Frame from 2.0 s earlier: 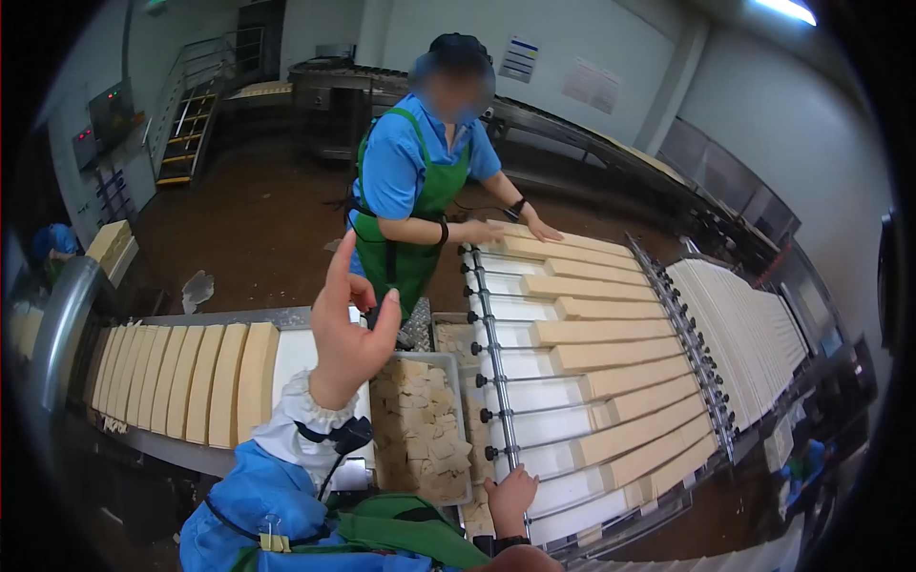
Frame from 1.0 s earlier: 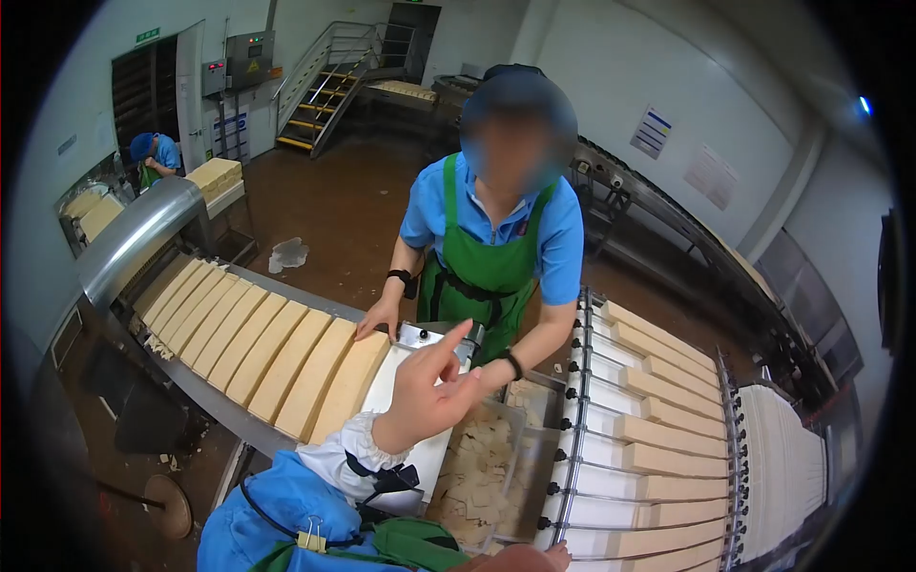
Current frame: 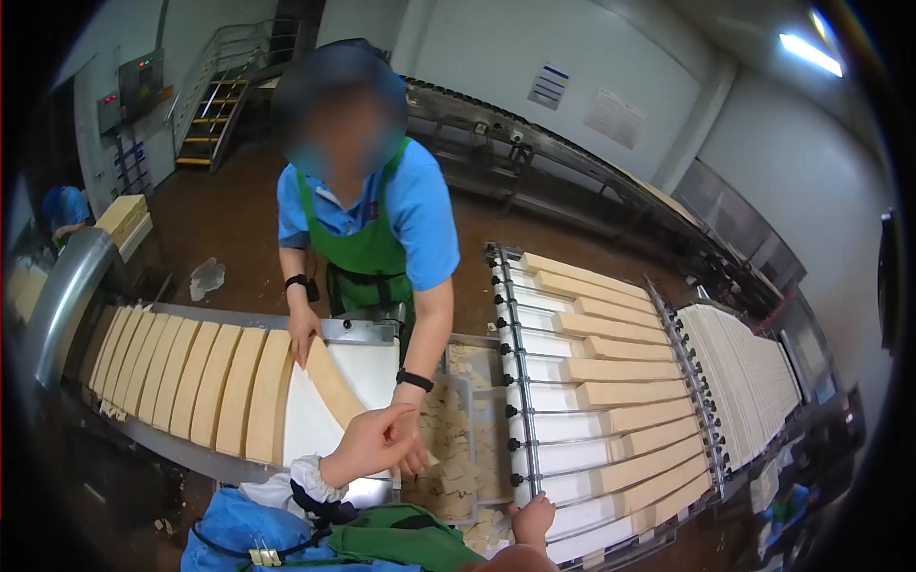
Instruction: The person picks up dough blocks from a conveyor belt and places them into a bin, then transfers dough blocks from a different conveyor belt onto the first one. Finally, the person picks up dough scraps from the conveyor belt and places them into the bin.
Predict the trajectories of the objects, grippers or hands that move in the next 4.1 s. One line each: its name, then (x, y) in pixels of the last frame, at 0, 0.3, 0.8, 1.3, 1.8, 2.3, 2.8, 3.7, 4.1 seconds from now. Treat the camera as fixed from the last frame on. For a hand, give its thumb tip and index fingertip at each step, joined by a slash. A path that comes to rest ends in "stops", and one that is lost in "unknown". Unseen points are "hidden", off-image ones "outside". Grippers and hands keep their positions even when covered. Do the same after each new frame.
long beige dough block: (268, 396) (268, 396) (268, 396) (258, 385) (289, 386) (361, 423) (569, 447) (612, 447) (630, 443)
left hand: (413, 436)/(414, 410) (395, 446)/(394, 425) (297, 469)/(279, 439) (269, 461)/(257, 437) (287, 454)/(280, 430) (313, 453)/(308, 423) (510, 476)/(510, 439) (555, 459)/(552, 448) (545, 458)/(544, 453)
right hand: (511, 509)/(543, 495) (509, 509)/(537, 499) (382, 439)/(384, 421) (268, 359)/(279, 335) (307, 355)/(329, 341) (403, 429)/(400, 410) (583, 461)/(586, 436) (622, 435)/(640, 443) (577, 460)/(597, 449)

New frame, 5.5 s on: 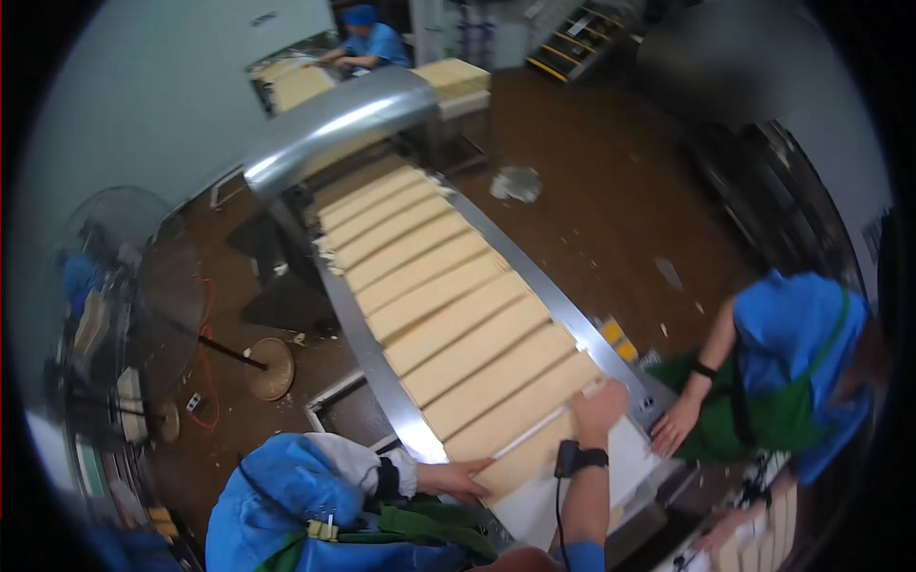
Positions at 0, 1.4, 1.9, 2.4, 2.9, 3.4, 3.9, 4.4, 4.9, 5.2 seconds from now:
long beige dough block: (532, 453) outside outside stops
long beige dough block: hidden hidden hidden (552, 484) (552, 484) (552, 484) (552, 484) (551, 453) (541, 446) (575, 477)
left hand: (492, 493)/(494, 461) outside outside outside outside/(553, 558) outside/(551, 562) (507, 548)/(525, 519) (466, 508)/(483, 453) (470, 498)/(487, 457) (504, 509)/(528, 467)
right hand: (577, 393)/(605, 380) outside outside outside outside outside outside (568, 421)/(594, 401) (580, 383)/(606, 377) (611, 440)/(637, 443)

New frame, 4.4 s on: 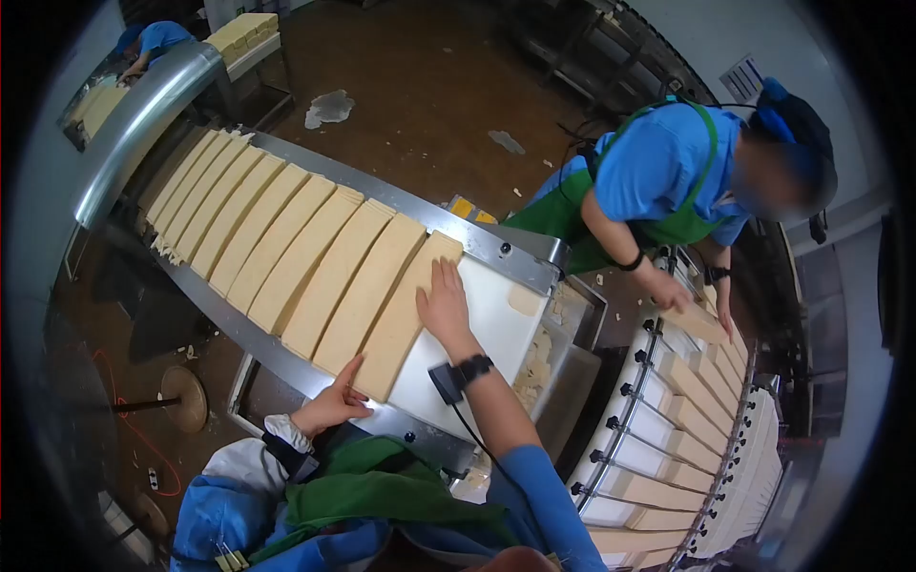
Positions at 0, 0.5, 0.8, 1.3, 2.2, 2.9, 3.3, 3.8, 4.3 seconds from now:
long beige dough block: (405, 320) (395, 319) (449, 337) (513, 403) (649, 462) (670, 473) stops
small dough scrap: hidden hidden hidden hidden hidden (649, 457) (688, 464) hidden hidden
left hand: (371, 417)/(357, 355) (364, 403)/(365, 358) (400, 400)/(404, 349) (442, 401)/(450, 367) (640, 464)/(651, 438) (644, 460)/(646, 456) (666, 482)/(679, 467) (508, 457)/(507, 434) (380, 414)/(361, 372)
right hand: (421, 288)/(438, 259) (417, 248)/(442, 234) (478, 293)/(508, 287) (538, 414)/(551, 392) (675, 453)/(674, 469) (631, 506)/(649, 505) (598, 517)/(618, 512) (565, 503)/(593, 493) (469, 409)/(479, 386)

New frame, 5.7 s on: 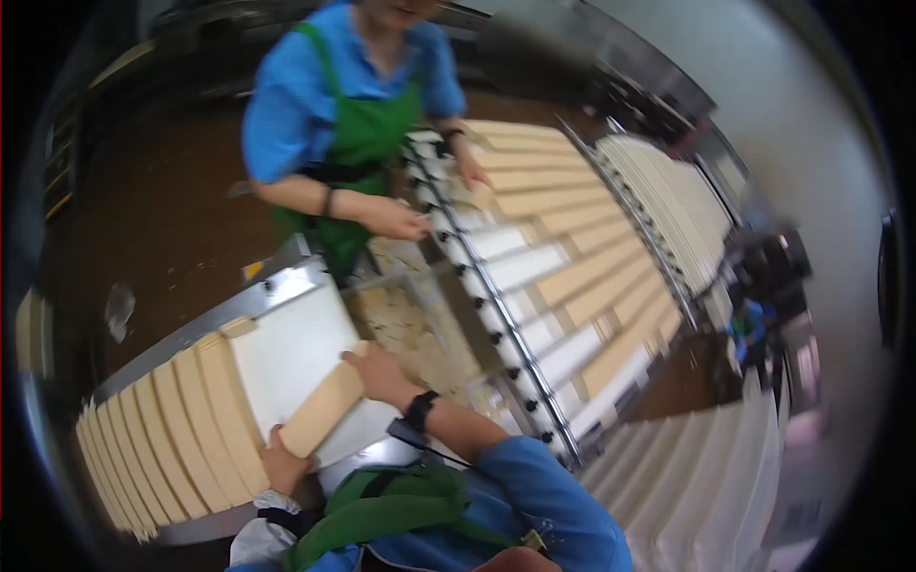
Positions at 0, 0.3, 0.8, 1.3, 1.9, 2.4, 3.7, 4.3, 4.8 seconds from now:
long beige dough block: (325, 408) (431, 384) (613, 404) (622, 383) (633, 369) (652, 348) stops
long beige dough block: (232, 415) (232, 415) (232, 415) (232, 415) (232, 415) (232, 415) (282, 411) (303, 401) (365, 377)
left hand: (309, 457)/(280, 430) (387, 422)/(371, 386) (607, 441)/(590, 416) (607, 408)/(605, 395) (614, 394)/(616, 384) (615, 374)/(619, 365) (316, 474)/(278, 452) (328, 458)/(293, 433) (350, 424)/(324, 401)
right hand: (355, 381)/(343, 355) (468, 369)/(465, 345) (637, 391)/(628, 367) (646, 331)/(651, 343) (658, 332)/(674, 334) (619, 380)/(641, 354) (243, 366)/(240, 333) (271, 337)/(277, 311) (398, 336)/(388, 323)

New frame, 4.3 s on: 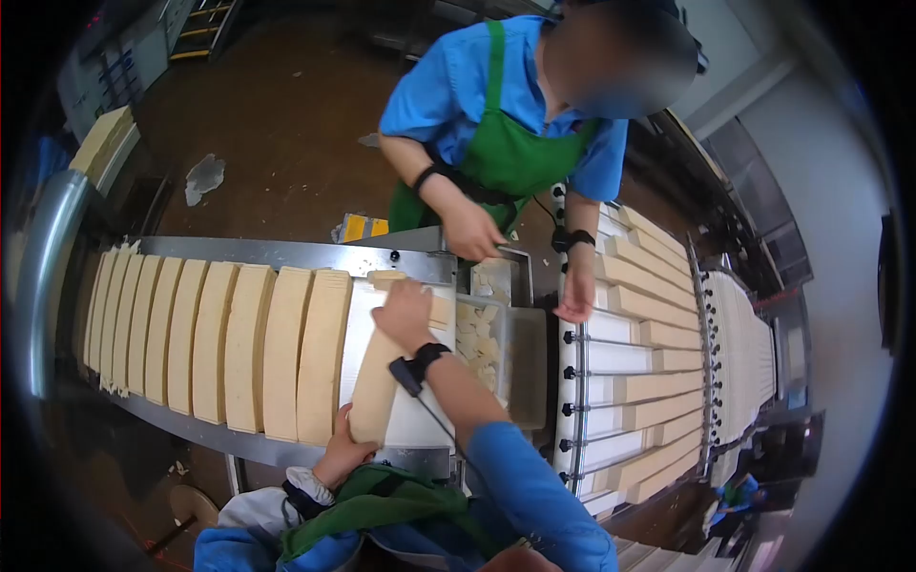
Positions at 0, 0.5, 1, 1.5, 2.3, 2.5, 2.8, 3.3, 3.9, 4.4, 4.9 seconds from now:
long beige dough block: (378, 380) (460, 392) (614, 359) (642, 360) (652, 360) (652, 360) (652, 360) hidden hidden hidden hidden
long beige dough block: (285, 353) (285, 353) (285, 353) (285, 353) (285, 353) (285, 353) (320, 380) (319, 370) (422, 400) (639, 457) (656, 455)
left hand: (375, 444)/(350, 403) (414, 424)/(403, 393) (600, 374)/(599, 339) (611, 355)/(606, 343) (467, 412)/(452, 389) (346, 443)/(320, 423) (342, 458)/(306, 428) (337, 444)/(316, 410) (366, 435)/(353, 394) (582, 483)/(585, 447) (604, 464)/(600, 439)
right hand: (381, 308)/(399, 288) (501, 371)/(500, 356) (635, 361)/(643, 344) (637, 441)/(646, 431) (549, 446)/(554, 436) (444, 443)/(441, 427) (311, 324)/(316, 292) (315, 305)/(329, 280) (456, 390)/(458, 365) (631, 457)/(640, 436) (658, 421)/(653, 436)

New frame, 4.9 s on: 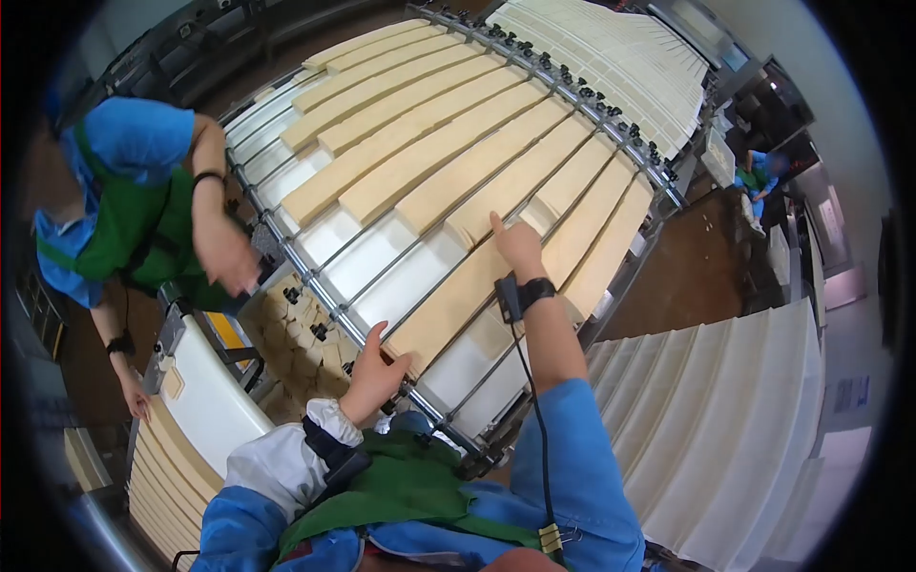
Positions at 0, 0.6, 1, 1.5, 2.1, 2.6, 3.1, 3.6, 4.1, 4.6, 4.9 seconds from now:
long beige dough block: (451, 303) (468, 285) (405, 354) (405, 354) (405, 354) (405, 354) (405, 354) (405, 354) hidden hidden hidden
small dough scrap: hidden (442, 318) (244, 345) (240, 420) hidden hidden hidden hidden hidden hidden hidden
left hand: (408, 357)/(386, 328) (453, 318)/(428, 295) (253, 374)/(230, 338) (237, 441)/(235, 426) (237, 456)/(236, 445) (245, 452)/(242, 442) (243, 451)/(240, 441) (247, 463)/(246, 454) (240, 496)/(226, 495) (223, 508)/(209, 501) (215, 510)/(204, 497)
right hand: (489, 217)/(518, 232) (485, 260)/(522, 222) (451, 302)/(471, 261) (379, 374)/(398, 338) (377, 380)/(381, 344) (382, 381)/(385, 348) (376, 383)/(379, 347) (315, 407)/(305, 359) (194, 448)/(173, 430) (152, 450)/(138, 427) (158, 447)/(143, 424)

